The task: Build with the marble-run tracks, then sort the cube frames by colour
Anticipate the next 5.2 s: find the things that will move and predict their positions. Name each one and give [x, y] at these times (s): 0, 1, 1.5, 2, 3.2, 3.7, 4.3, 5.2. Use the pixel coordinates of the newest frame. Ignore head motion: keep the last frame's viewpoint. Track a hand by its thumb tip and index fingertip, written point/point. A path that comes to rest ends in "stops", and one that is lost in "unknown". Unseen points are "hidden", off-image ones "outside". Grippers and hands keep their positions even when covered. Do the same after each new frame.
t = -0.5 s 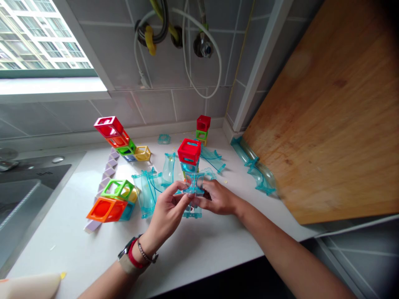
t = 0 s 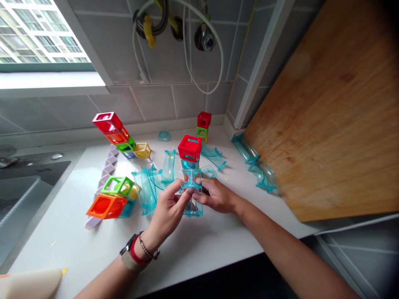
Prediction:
curved clear blue track: [188, 191] [187, 190] [201, 197] [210, 196] [249, 183] [251, 181] [256, 182] [256, 182]
curved clear blue track: [197, 191] [196, 190] [206, 196] [211, 196] [251, 182] [253, 180] [259, 181] [259, 181]
left hand: [193, 190]/[194, 193] [190, 192]/[189, 199] [195, 196]/[196, 200] [205, 206]/[197, 187] [209, 216]/[215, 217] [209, 217]/[214, 220] [207, 216]/[213, 219] [179, 232]/[180, 235]
right hand: [191, 198]/[198, 197] [193, 197]/[196, 196] [198, 189]/[199, 183] [216, 203]/[219, 185] [246, 174]/[250, 172] [247, 171]/[253, 170] [209, 174]/[218, 183] [226, 168]/[211, 180]

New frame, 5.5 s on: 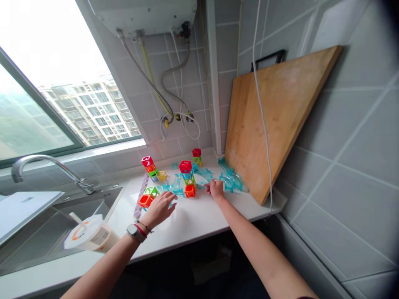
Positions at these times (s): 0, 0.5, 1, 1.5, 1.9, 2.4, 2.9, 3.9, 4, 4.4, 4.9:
curved clear blue track: [177, 184] [177, 184] [177, 184] [177, 184] [177, 194] [177, 194] [179, 200] [186, 223] stops
short clear blue track: [206, 174] [206, 174] [206, 174] [206, 174] [206, 174] [206, 174] [206, 174] [203, 171] [202, 171] [207, 172] [211, 161]
left hand: [175, 203]/[178, 201] [179, 195]/[179, 189] [176, 192]/[175, 190] [168, 197]/[173, 195] [175, 202]/[176, 199] [183, 203]/[175, 200] [175, 203]/[178, 206] [183, 220]/[185, 220] stops
right hand: [210, 179]/[203, 185] [207, 176]/[204, 187] [208, 175]/[203, 187] [207, 176]/[203, 187] [207, 176]/[203, 187] [207, 177]/[204, 187] [207, 176]/[204, 188] [202, 176]/[202, 170] [201, 172]/[203, 170] [204, 171]/[206, 169] [208, 164]/[210, 162]

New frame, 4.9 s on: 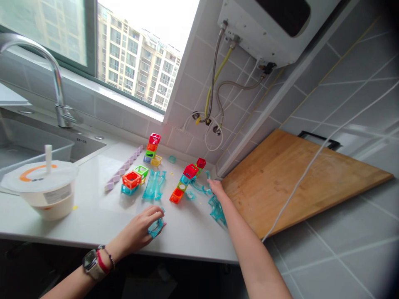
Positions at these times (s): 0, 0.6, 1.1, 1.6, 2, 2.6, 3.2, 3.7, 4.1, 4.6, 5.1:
curved clear blue track: [156, 225] [156, 220] [157, 219] [156, 219] [156, 219] [155, 216] [141, 223] [140, 230] [148, 228] [162, 222] [163, 217]
curved clear blue track: [199, 188] [199, 188] [199, 188] [197, 186] [199, 180] [193, 217] [185, 233] [183, 232] [195, 232] [209, 217] [204, 218]
left hand: [163, 223]/[165, 222] [161, 222]/[164, 223] [162, 221]/[164, 221] [162, 221]/[164, 220] [162, 221]/[164, 221] [161, 221]/[166, 209] [163, 219]/[163, 208] [150, 200]/[157, 210] [150, 201]/[155, 210] [153, 198]/[154, 209] [152, 200]/[154, 206]
right hand: [207, 179]/[208, 178] [207, 175]/[210, 174] [199, 176]/[201, 178] [192, 188]/[190, 177] [197, 185]/[197, 176] [202, 211]/[201, 207] [197, 214]/[195, 211] [197, 214]/[194, 211] [196, 215]/[197, 206] [192, 223]/[193, 208] [183, 222]/[183, 212]

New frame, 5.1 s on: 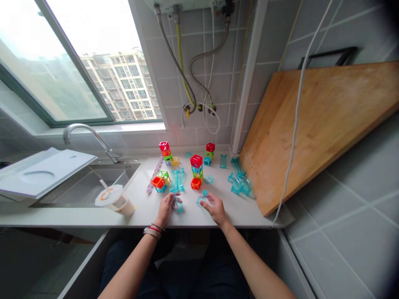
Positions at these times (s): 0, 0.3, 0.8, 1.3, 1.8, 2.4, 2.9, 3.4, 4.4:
curved clear blue track: [178, 203] [180, 203] [180, 203] [181, 206] [178, 207] [177, 205] [174, 202] [181, 195] [223, 185]
curved clear blue track: [203, 199] [184, 201] [182, 204] [182, 208] [181, 207] [180, 205] [178, 203] [184, 195] [226, 185]
left hand: [173, 193]/[179, 197] [177, 196]/[180, 194] [179, 197]/[180, 194] [179, 198]/[181, 198] [173, 194]/[177, 200] [172, 194]/[178, 200] [165, 193]/[175, 194] [179, 199]/[180, 198] [230, 182]/[224, 184]
right hand: [200, 203]/[201, 195] [182, 198]/[182, 199] [179, 203]/[181, 198] [180, 204]/[181, 202] [177, 210]/[181, 197] [177, 209]/[181, 196] [173, 216]/[178, 197] [190, 198]/[183, 198] [233, 193]/[227, 195]

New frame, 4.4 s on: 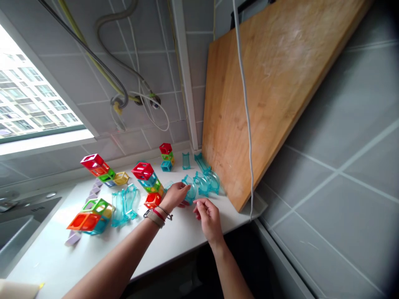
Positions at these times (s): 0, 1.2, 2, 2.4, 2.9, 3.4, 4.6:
left hand: [195, 185]/[189, 190] [192, 201]/[191, 195] [186, 200]/[190, 197] [159, 241]/[161, 239] [147, 251]/[144, 263] [132, 250]/[137, 241] [120, 233]/[124, 225]
right hand: [198, 201]/[193, 204] [198, 202]/[192, 206] [197, 203]/[192, 207] [196, 204]/[192, 214] [184, 212]/[182, 223] [189, 217]/[190, 227] [181, 216]/[188, 224]

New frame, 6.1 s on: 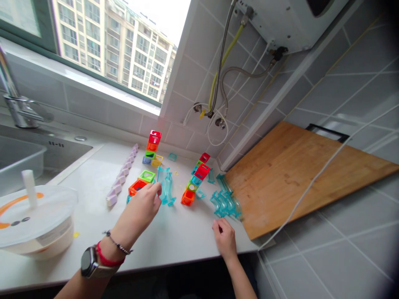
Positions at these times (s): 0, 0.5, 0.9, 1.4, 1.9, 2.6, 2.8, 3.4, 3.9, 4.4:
long straight clear blue track: [160, 181] [164, 186] [166, 190] [174, 186] [174, 186] [180, 181] [182, 184] [192, 187] [192, 193] [188, 199]
long straight clear blue track: [223, 184] [223, 184] [223, 184] [223, 184] hidden hidden hidden [208, 193] [199, 196] [193, 202]
curved clear blue track: [167, 189] [167, 189] [164, 209] [155, 215] [154, 218] [154, 218] [154, 218] hidden hidden hidden
left hand: [156, 197]/[160, 198] [156, 200]/[159, 200] [160, 200]/[160, 200] [165, 198]/[163, 198] [172, 194]/[166, 196] [177, 194]/[173, 194] [179, 198]/[174, 196] [188, 199]/[184, 197] [190, 199]/[189, 200] [193, 208]/[187, 190]
right hand: [215, 221]/[214, 231] [166, 213]/[171, 197] [159, 213]/[160, 208] [165, 217]/[157, 211] [220, 176]/[216, 179] [208, 175]/[211, 174] [209, 175]/[211, 174] [207, 207]/[208, 196] [200, 207]/[202, 193] [197, 214]/[199, 199]

